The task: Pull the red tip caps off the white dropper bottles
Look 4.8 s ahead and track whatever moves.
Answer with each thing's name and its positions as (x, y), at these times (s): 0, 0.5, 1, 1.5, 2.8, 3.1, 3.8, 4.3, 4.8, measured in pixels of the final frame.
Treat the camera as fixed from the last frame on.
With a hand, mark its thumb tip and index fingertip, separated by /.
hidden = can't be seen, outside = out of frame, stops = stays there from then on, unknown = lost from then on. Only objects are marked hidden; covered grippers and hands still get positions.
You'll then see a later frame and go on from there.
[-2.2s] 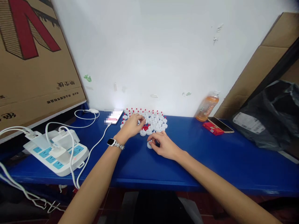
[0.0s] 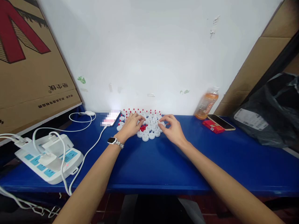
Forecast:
white dropper nozzle: (162, 124) (157, 139) stops
white dropper nozzle: hidden hidden (162, 117) (163, 113) (151, 140) stops
white dropper nozzle: hidden hidden hidden hidden hidden hidden (158, 114) (161, 110) (154, 124)
red tip cap: hidden hidden hidden hidden hidden hidden (157, 110) (159, 107) (151, 119)
left hand: (144, 120)/(145, 121) (144, 122)/(144, 125) (141, 120)/(141, 124) (145, 121)/(145, 124) (138, 118)/(139, 122) (138, 117)/(138, 121) (144, 117)/(143, 121) (143, 116)/(143, 121) (151, 122)/(149, 126)
right hand: (160, 124)/(159, 122) (158, 138)/(157, 138) (161, 117)/(161, 116) (160, 114)/(159, 113) (153, 139)/(151, 141) (152, 133)/(151, 130) (155, 115)/(156, 114) (159, 108)/(157, 108) (153, 124)/(152, 120)

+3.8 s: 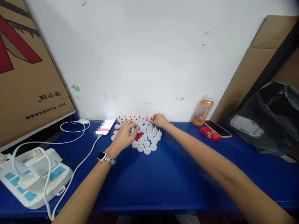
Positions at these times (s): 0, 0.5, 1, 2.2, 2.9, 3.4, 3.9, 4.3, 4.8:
white dropper nozzle: (154, 122) (157, 119) (148, 135) (134, 154) stops
white dropper nozzle: hidden hidden hidden hidden (148, 122) (146, 131) (144, 139) (151, 132) (155, 127)
red tip cap: (153, 118) (154, 116) (146, 131) hidden hidden hidden hidden hidden hidden
red tip cap: hidden hidden hidden hidden (147, 119) (142, 130) hidden hidden hidden
left hand: (138, 128)/(138, 133) (137, 128)/(137, 132) (146, 134)/(144, 138) (129, 130)/(131, 135) (137, 127)/(139, 133) (141, 132)/(140, 135) (141, 137)/(141, 140) (134, 130)/(133, 133) (133, 133)/(136, 134)
right hand: (151, 123)/(152, 122) (154, 117)/(152, 117) (147, 136)/(146, 132) (133, 153)/(132, 154) (146, 122)/(147, 122) (145, 133)/(141, 127) (142, 139)/(139, 135) (149, 132)/(147, 130) (153, 125)/(151, 124)

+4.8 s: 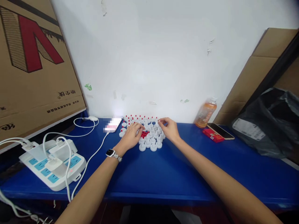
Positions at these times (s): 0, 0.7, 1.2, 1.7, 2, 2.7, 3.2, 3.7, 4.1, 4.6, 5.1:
white dropper nozzle: hidden hidden (149, 121) (154, 129) (153, 133) (162, 126) (154, 120) hidden hidden hidden hidden
white dropper nozzle: hidden hidden hidden hidden hidden hidden hidden (149, 119) (156, 119) (158, 113) (153, 131)
left hand: (142, 129)/(144, 130) (144, 128)/(146, 127) (140, 127)/(142, 128) (147, 130)/(147, 131) (150, 134)/(148, 137) (143, 128)/(142, 131) (145, 131)/(144, 134) (148, 133)/(144, 137) (151, 124)/(149, 130) (142, 123)/(142, 128) (150, 130)/(148, 134)
right hand: (160, 122)/(158, 122) (155, 121)/(153, 122) (149, 119)/(150, 119) (153, 129)/(150, 127) (152, 134)/(149, 131) (161, 127)/(160, 125) (153, 116)/(152, 117) (149, 115)/(150, 117) (156, 116)/(158, 117) (155, 111)/(154, 111) (151, 132)/(149, 128)

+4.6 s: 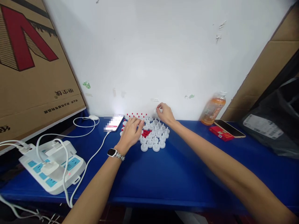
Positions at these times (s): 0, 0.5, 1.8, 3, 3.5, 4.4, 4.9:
white dropper nozzle: (160, 111) (155, 130) hidden hidden hidden hidden hidden
white dropper nozzle: hidden hidden (156, 116) (154, 131) (156, 127) (155, 127) (171, 121)
left hand: (144, 122)/(144, 127) (152, 129)/(150, 133) (151, 131)/(150, 133) (151, 129)/(148, 133) (151, 124)/(150, 130) (150, 122)/(151, 131) (135, 113)/(136, 124)
right hand: (157, 109)/(157, 108) (153, 131)/(151, 128) (157, 115)/(155, 115) (150, 133)/(148, 131) (156, 130)/(151, 126) (156, 130)/(152, 128) (171, 122)/(167, 120)

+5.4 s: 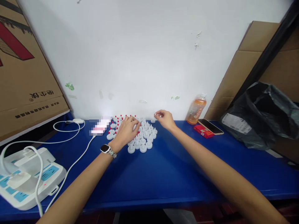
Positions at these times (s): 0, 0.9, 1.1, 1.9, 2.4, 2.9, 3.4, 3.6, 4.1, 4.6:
white dropper nozzle: (153, 121) (154, 119) (153, 118) (144, 135) (156, 123) (148, 123) (143, 122) (143, 120) hidden hidden
red tip cap: hidden (154, 117) (153, 116) (142, 131) hidden hidden hidden hidden hidden hidden
left hand: (140, 124)/(141, 127) (141, 129)/(141, 134) (140, 130)/(141, 134) (142, 133)/(142, 138) (134, 128)/(134, 132) (127, 125)/(130, 129) (129, 127)/(131, 133) (128, 126)/(129, 132) (128, 126)/(129, 132) (123, 125)/(124, 130)
right hand: (156, 115)/(155, 115) (153, 119)/(154, 117) (153, 117)/(153, 117) (143, 137)/(140, 131) (155, 123)/(155, 122) (147, 121)/(147, 122) (142, 120)/(142, 121) (142, 119)/(141, 120) (142, 121)/(142, 123) (132, 121)/(134, 120)

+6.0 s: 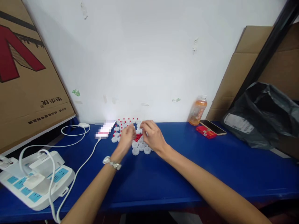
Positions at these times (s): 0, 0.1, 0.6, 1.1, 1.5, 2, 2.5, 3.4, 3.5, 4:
white dropper nozzle: (142, 128) (154, 125) (146, 120) hidden hidden hidden hidden hidden hidden hidden
white dropper nozzle: hidden hidden hidden (134, 121) (140, 116) (138, 117) (142, 133) (135, 123) (135, 123) (142, 128)
left hand: (131, 121)/(129, 131) (126, 120)/(123, 130) (131, 128)/(134, 130) (131, 130)/(133, 134) (132, 130)/(133, 134) (132, 128)/(133, 133) (139, 134)/(137, 137) (134, 122)/(133, 131) (134, 122)/(132, 130) (139, 128)/(139, 133)
right hand: (147, 128)/(140, 128) (153, 125)/(148, 124) (144, 119)/(143, 120) (135, 122)/(134, 121) (138, 114)/(139, 114) (138, 116)/(138, 115) (141, 136)/(139, 132) (139, 125)/(134, 125) (139, 125)/(134, 126) (142, 131)/(139, 130)

